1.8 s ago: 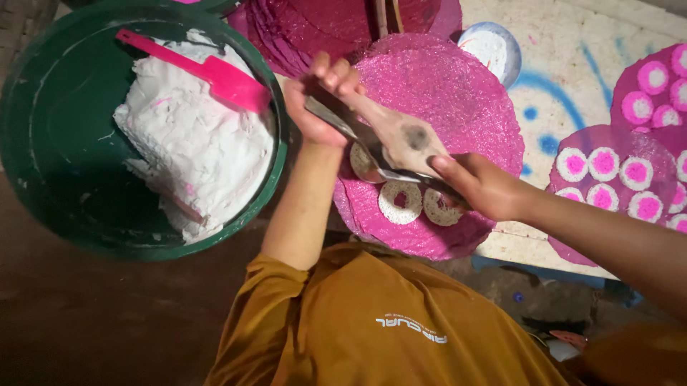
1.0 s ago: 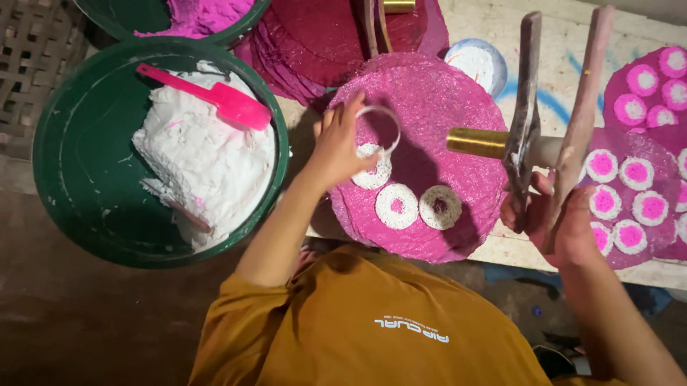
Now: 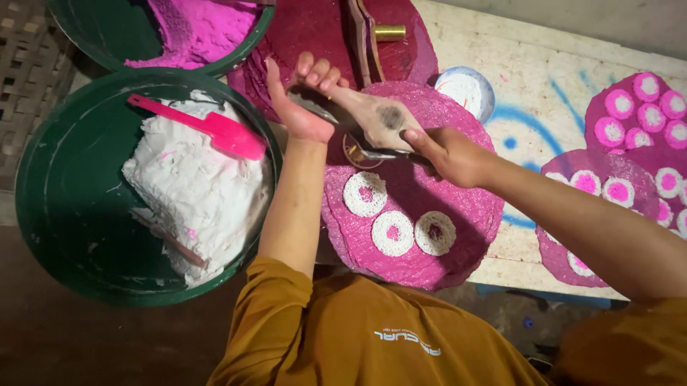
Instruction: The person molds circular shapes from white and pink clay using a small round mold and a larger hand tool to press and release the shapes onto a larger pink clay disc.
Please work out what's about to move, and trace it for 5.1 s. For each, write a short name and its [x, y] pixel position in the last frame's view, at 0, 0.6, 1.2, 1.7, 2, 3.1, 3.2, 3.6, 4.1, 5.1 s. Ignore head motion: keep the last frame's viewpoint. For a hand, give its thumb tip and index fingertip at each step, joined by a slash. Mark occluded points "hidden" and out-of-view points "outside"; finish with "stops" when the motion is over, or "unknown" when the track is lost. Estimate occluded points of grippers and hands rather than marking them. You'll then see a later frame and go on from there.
wooden press with brass nozzle: [363, 139] [361, 126] [480, 131] [536, 172] [553, 197] [146, 263] [163, 266] [165, 222] [112, 225] [22, 232]
wooden press plunger: [386, 118] [384, 112] [508, 123] [560, 181] [580, 196] [355, 272] [310, 225] [228, 167] [161, 162] outside
small ring mold: [364, 149] [364, 149] [367, 144] [386, 144] [443, 197] [395, 180] stops
wooden dough stick: [177, 247] [177, 247] [177, 247] [177, 247] [177, 247] [177, 247] [177, 247] [177, 247] [177, 247] [108, 143]
left hand: [267, 63]/[301, 78] [281, 46]/[303, 67] [379, 160]/[350, 115] [391, 168]/[367, 113] [464, 223]/[455, 145] [177, 293]/[213, 272] [173, 300]/[219, 260] [189, 251]/[197, 251] [142, 240]/[146, 229] [61, 221]/[8, 202]
right hand: [410, 132]/[417, 162] [404, 129]/[411, 141] [534, 156]/[495, 182] [577, 214]/[515, 213] [583, 228]/[516, 238] [396, 235]/[394, 230] [352, 185]/[340, 181] [211, 225]/[160, 252] [190, 210]/[104, 216] [150, 138]/[137, 138]

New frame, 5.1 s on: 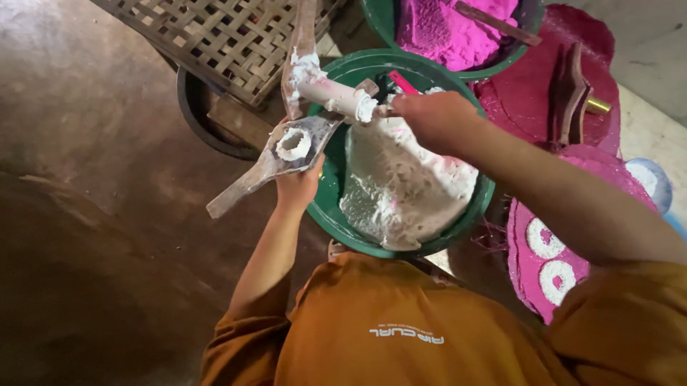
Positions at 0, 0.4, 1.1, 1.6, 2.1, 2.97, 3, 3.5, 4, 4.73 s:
wooden press with brass nozzle: [292, 148] [293, 146] [367, 168] [344, 166] [359, 158] [362, 121] [362, 118] [364, 115] [335, 96] [519, 316]
wooden press plunger: [311, 84] [313, 84] [414, 124] [391, 120] [406, 119] [404, 50] [399, 48] [386, 34] [384, 33] outside
wooden dough stick: [381, 110] [395, 159] [417, 160] [429, 177] [412, 169] [407, 128] [405, 133] [415, 147] [392, 199] [382, 218]
left hand: [321, 153]/[297, 122] [321, 154]/[301, 125] [391, 179]/[389, 138] [369, 173]/[362, 134] [388, 171]/[368, 130] [378, 121]/[358, 77] [380, 120]/[362, 72] [381, 123]/[367, 80] [354, 131]/[361, 116] [545, 351]/[548, 331]
right hand: [419, 122]/[403, 117] [419, 170]/[409, 163] [439, 171]/[434, 174] [515, 205]/[484, 172] [447, 193]/[442, 181] [437, 167]/[429, 126] [430, 171]/[422, 131] [432, 163]/[425, 143] [437, 195]/[434, 142] outside

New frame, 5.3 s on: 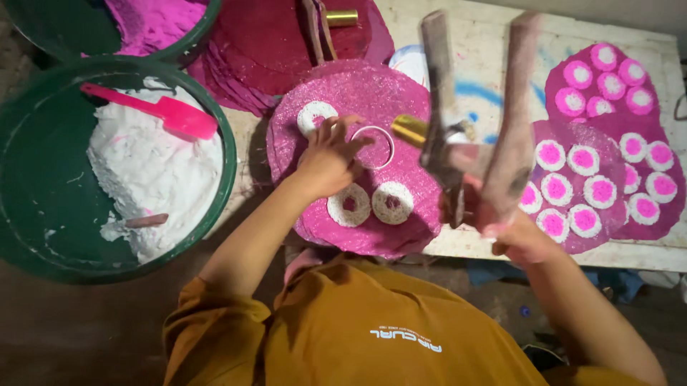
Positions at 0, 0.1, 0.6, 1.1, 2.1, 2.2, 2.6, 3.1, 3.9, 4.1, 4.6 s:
wooden press with brass nozzle: [442, 139] [457, 142] [365, 195] [372, 140] [354, 118] [349, 119] [394, 153] [491, 166] [509, 181] [446, 167] [409, 141]
wooden press plunger: [509, 166] [529, 165] [417, 176] [416, 118] [385, 113] [376, 113] [422, 139] [540, 177] [552, 198] [486, 166] [432, 129]
small ring mold: [371, 147] [372, 149] [362, 160] [362, 160] [362, 160] [362, 160] [362, 160] [369, 159] [410, 153] stops
left hand: [361, 164]/[374, 138] [354, 173]/[362, 160] [294, 94]/[347, 72] [312, 82]/[325, 53] [301, 52]/[315, 51] [290, 51]/[304, 50] [332, 76]/[366, 76] [379, 183]/[364, 120] [400, 154]/[410, 118] [407, 78]/[443, 77] [350, 62]/[366, 76]
right hand: [492, 239]/[459, 184] [504, 233]/[460, 177] [454, 212]/[407, 227] [447, 142]/[427, 165] [410, 127]/[422, 162] [401, 130]/[411, 165] [447, 158]/[443, 196] [552, 214]/[478, 208] [564, 235]/[499, 213] [508, 193]/[463, 208] [457, 139]/[457, 180]

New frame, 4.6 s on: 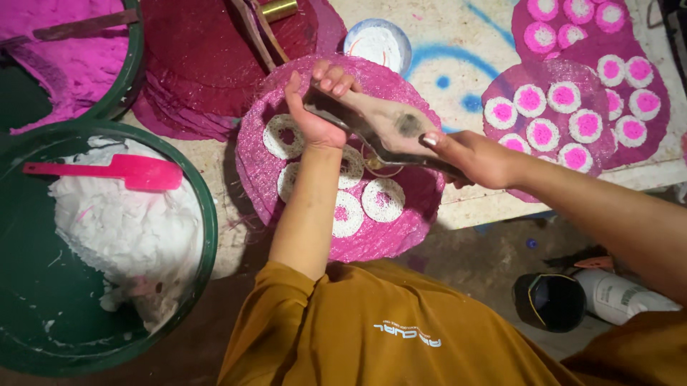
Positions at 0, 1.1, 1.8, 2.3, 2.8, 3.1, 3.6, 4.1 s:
wooden press with brass nozzle: [381, 145] [449, 129] [517, 135] [438, 130] [324, 121] [337, 128] [320, 121] [403, 75]
wooden press plunger: [403, 127] [478, 114] [553, 140] [467, 122] [337, 100] [348, 107] [329, 104] [423, 69]
small ring mold: [383, 157] [383, 157] [348, 115] [331, 132] [330, 137] [330, 137] [330, 137] [333, 128]
left hand: [295, 75]/[317, 85] [373, 89]/[393, 90] [365, 136]/[330, 74] [341, 142]/[308, 91] [204, 67]/[247, 75] [235, 81]/[267, 91] [211, 67]/[248, 79] [346, 112]/[313, 86]
right hand: [432, 134]/[441, 171] [503, 132]/[502, 165] [581, 179]/[513, 165] [495, 146]/[453, 167] [367, 101]/[386, 126] [375, 109]/[394, 127] [355, 109]/[368, 122] [453, 85]/[445, 118]

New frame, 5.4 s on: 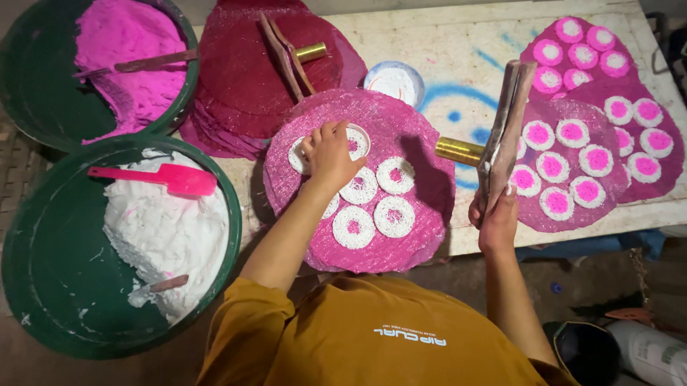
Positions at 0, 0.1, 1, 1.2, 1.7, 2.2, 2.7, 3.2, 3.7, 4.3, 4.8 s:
wooden press with brass nozzle: [489, 155] [494, 156] [392, 247] [376, 350] outside outside outside outside outside [51, 274] [19, 263]
wooden press plunger: [507, 159] [511, 159] [433, 263] [443, 362] outside outside outside outside outside [40, 220] outside
small ring mold: [351, 142] [358, 132] [378, 124] stops
wooden dough stick: [161, 286] [161, 286] [161, 286] [161, 286] [161, 286] [161, 286] [122, 262] [163, 287] [132, 277] [66, 259] [15, 239]
left hand: [364, 162]/[343, 121] [371, 152]/[351, 113] [423, 271]/[435, 246] [408, 333]/[419, 315] [199, 381]/[213, 350] outside/[29, 285] outside outside outside [80, 278]/[20, 239] [25, 250]/outside
right hand: [517, 188]/[481, 196] [520, 188]/[483, 197] [474, 292]/[476, 259] [465, 362]/[446, 289] [301, 376]/[329, 340] [42, 232]/outside [123, 256]/[130, 252] [169, 288]/[165, 287] [131, 277]/[126, 281] [62, 254]/[52, 252] [40, 260]/[5, 242]

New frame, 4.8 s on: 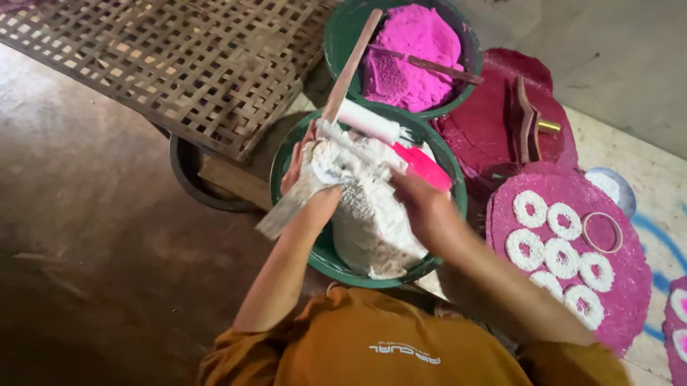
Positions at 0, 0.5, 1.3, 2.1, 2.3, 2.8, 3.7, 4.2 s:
wooden press with brass nozzle: [325, 172] [334, 156] [334, 183] [309, 186] [331, 194] [323, 171] [286, 134] [437, 258]
wooden press plunger: [341, 107] [333, 89] [385, 151] [350, 143] [371, 153] [352, 105] [324, 85] [622, 297]
wooden dough stick: [376, 163] [378, 183] [393, 192] [395, 190] [374, 193] [378, 158] [365, 222] hidden
left hand: [337, 166]/[306, 126] [347, 150]/[329, 122] [349, 204]/[349, 168] [333, 197]/[331, 149] [350, 203]/[351, 158] [338, 158]/[314, 121] [317, 151]/[317, 139] [462, 286]/[460, 258]
right hand: [400, 195]/[388, 166] [390, 200]/[388, 179] [416, 202]/[398, 186] [449, 213]/[440, 200] [391, 207]/[389, 199] [404, 189]/[388, 159] [405, 229]/[391, 197] [595, 302]/[643, 238]

